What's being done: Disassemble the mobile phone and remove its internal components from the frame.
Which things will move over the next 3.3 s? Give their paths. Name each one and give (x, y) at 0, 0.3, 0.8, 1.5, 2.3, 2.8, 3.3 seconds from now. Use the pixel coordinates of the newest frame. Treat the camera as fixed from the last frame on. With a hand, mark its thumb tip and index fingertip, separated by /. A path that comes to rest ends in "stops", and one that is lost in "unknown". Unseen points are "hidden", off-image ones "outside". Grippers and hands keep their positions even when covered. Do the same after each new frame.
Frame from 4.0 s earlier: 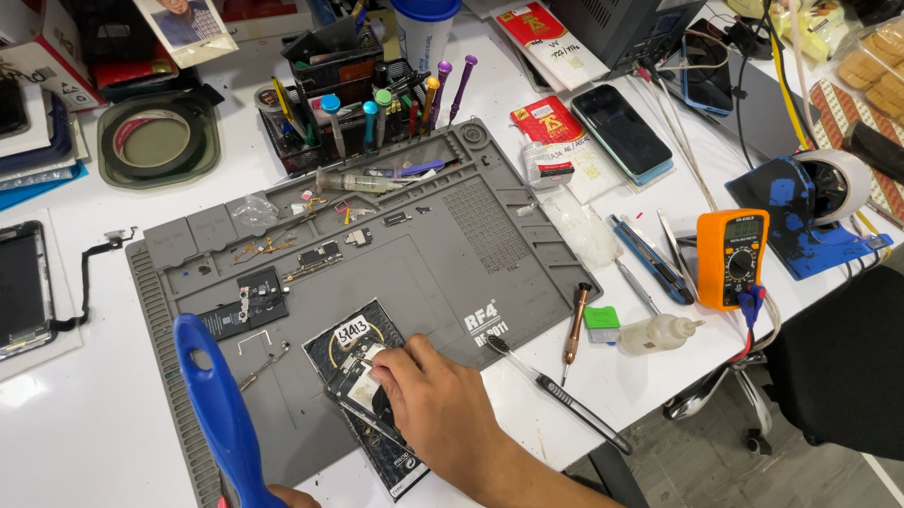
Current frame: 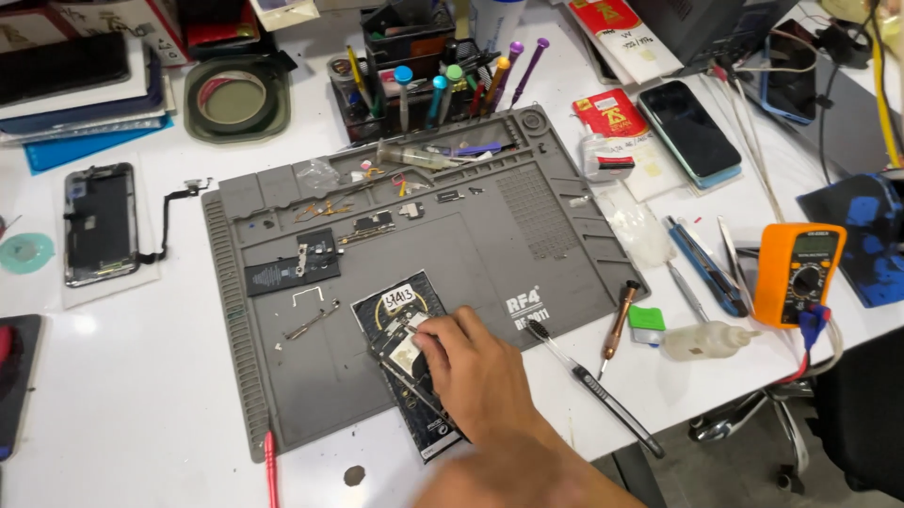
left hand: (447, 496)/(452, 489) (389, 332)/(391, 320) (393, 342)/(400, 328) (395, 338)/(401, 320) (389, 342)/(392, 322) (383, 342)/(392, 319) (380, 344)/(397, 324)
right hand: (420, 338)/(425, 334) (422, 347)/(422, 331) (414, 347)/(420, 330) (427, 335)/(427, 319) (419, 344)/(422, 326) (421, 343)/(418, 317) (417, 346)/(415, 326)

